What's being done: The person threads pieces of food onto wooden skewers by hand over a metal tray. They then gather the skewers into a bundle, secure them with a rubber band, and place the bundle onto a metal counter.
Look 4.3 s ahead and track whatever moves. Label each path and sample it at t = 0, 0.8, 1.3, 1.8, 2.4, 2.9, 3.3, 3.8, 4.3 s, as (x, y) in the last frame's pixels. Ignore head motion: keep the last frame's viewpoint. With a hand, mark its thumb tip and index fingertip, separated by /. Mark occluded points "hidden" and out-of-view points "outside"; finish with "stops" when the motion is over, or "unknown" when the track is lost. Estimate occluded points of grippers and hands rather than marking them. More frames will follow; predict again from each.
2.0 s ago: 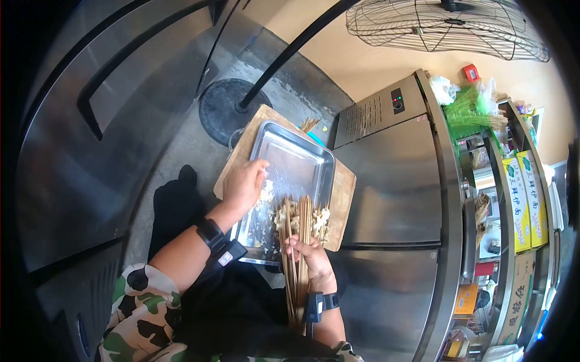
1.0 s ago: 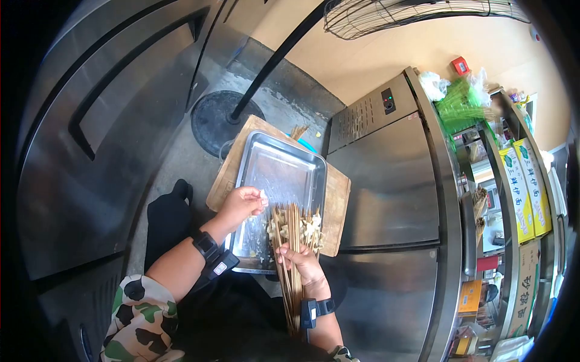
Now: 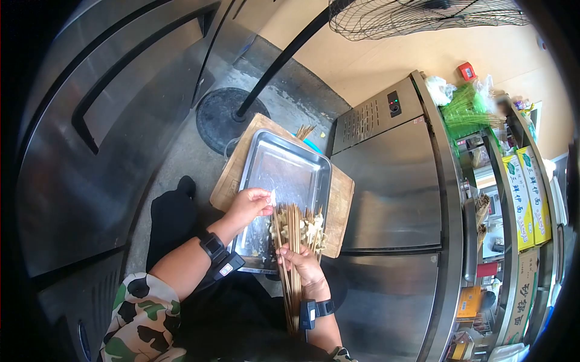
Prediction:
small white food piece: (272, 197) (276, 208) (273, 209) (277, 216) hidden hidden hidden hidden hidden
small white food piece: hidden hidden hidden hidden (265, 196) (268, 198) (273, 198) (275, 199) (278, 201)
left hand: (270, 199)/(272, 196) (274, 211)/(274, 210) (272, 203)/(274, 202) (274, 210)/(278, 211) (258, 200)/(257, 200) (266, 200)/(268, 199) (271, 196)/(272, 192) (272, 199)/(274, 193) (274, 202)/(277, 196)

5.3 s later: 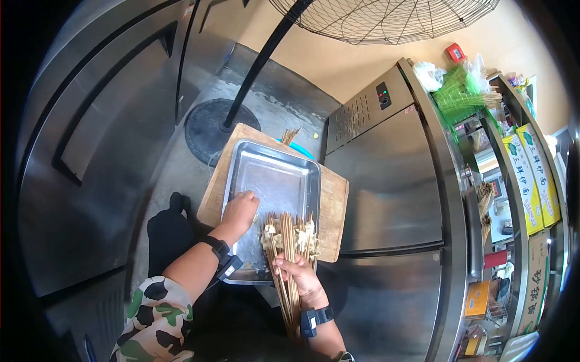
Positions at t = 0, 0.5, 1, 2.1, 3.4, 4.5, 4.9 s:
small white food piece: hidden (259, 207) (263, 210) (264, 217) hidden hidden hidden
left hand: (252, 206)/(254, 204) (257, 210)/(258, 205) (258, 209)/(262, 207) (258, 211)/(264, 208) (246, 217)/(247, 217) (246, 218)/(246, 218) (255, 211)/(257, 208)

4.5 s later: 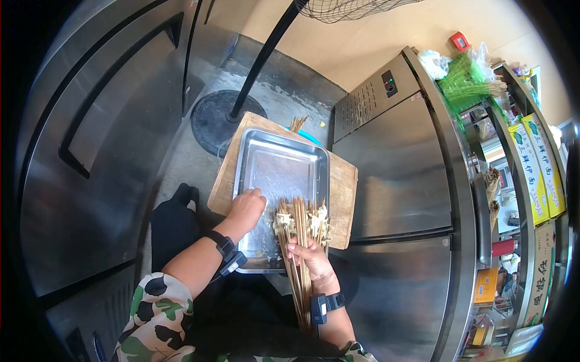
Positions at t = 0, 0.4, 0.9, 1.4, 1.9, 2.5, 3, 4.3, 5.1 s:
small white food piece: hidden (267, 194) (269, 193) (268, 190) (275, 196) (285, 216) hidden hidden hidden
left hand: (257, 205)/(257, 205) (267, 198)/(268, 194) (267, 196)/(268, 194) (267, 193)/(269, 191) (271, 197)/(275, 195) (279, 215)/(286, 208) (262, 203)/(265, 202) (261, 184)/(260, 182) (255, 212)/(256, 212)

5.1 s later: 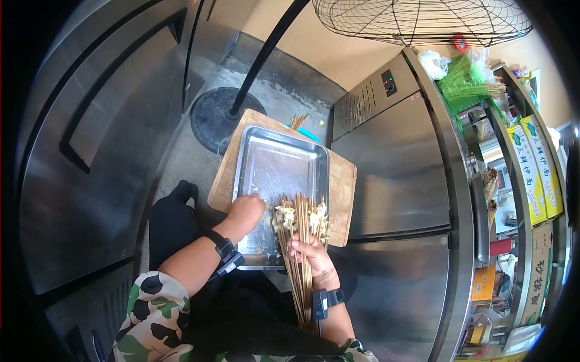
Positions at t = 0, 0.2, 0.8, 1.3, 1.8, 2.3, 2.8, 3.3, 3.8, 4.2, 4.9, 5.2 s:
small white food piece: hidden hidden (273, 189) (274, 192) (274, 191) (282, 194) (281, 198) (285, 200) hidden hidden hidden hidden
left hand: (255, 209)/(256, 209) (260, 204)/(260, 203) (268, 187)/(273, 184) (272, 191)/(275, 186) (270, 190)/(273, 186) (276, 192)/(280, 189) (275, 197)/(281, 194) (271, 201)/(276, 198) (253, 205)/(252, 207) (278, 197)/(280, 190) (280, 212)/(283, 213) (283, 215)/(289, 211)

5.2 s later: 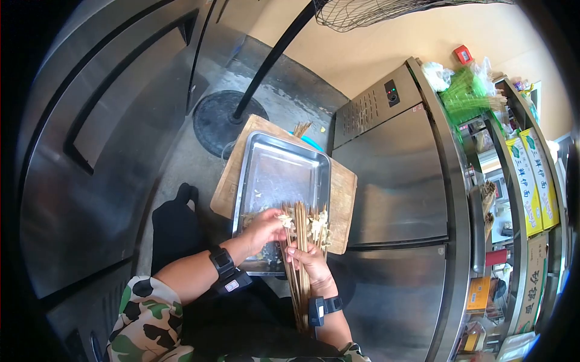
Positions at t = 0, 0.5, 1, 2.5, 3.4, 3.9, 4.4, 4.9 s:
bundle of skewers with white food pieces: (299, 256) (296, 254) (295, 254) (369, 255) (317, 253) (222, 195) (229, 193) (201, 188)
bunch of bare wooden skewers: (304, 264) (298, 261) (307, 256) (391, 263) (461, 303) (313, 264) (363, 240) (344, 208)
left hand: (286, 222)/(291, 219) (284, 218)/(287, 224) (297, 218)/(297, 223) (358, 292)/(355, 277) (307, 295)/(305, 279) (221, 199)/(232, 194) (223, 200)/(239, 195) (195, 207)/(212, 197)
right hand: (290, 249)/(289, 248) (283, 247)/(284, 246) (295, 248)/(297, 245) (370, 296)/(369, 290) (459, 293)/(444, 296) (297, 287)/(297, 297) (349, 258)/(349, 261) (337, 226)/(340, 227)

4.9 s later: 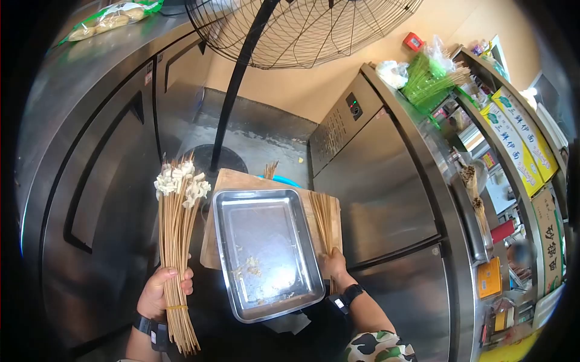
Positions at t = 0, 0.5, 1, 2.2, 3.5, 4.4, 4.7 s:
bundle of skewers with white food pieces: (176, 253) (188, 255) (180, 259) (179, 261) (406, 302) (342, 244) (349, 245)
bunch of bare wooden skewers: (326, 237) (318, 232) (317, 245) stops
rectangular metal tray: (267, 253) (267, 253) (267, 253) (253, 230) (254, 230) (219, 227) (225, 226)
left hand: (173, 271)/(188, 259) (186, 268)/(198, 258) (178, 269)/(191, 258) (181, 268)/(192, 259) (207, 253)/(197, 237) (166, 249)/(165, 238) (171, 248)/(170, 236)
right hand: (324, 255)/(329, 254) (321, 255)/(329, 247) (442, 232)/(428, 219) (252, 293)/(247, 287) (434, 286)/(449, 274) (354, 221)/(366, 214) (366, 222)/(378, 217)

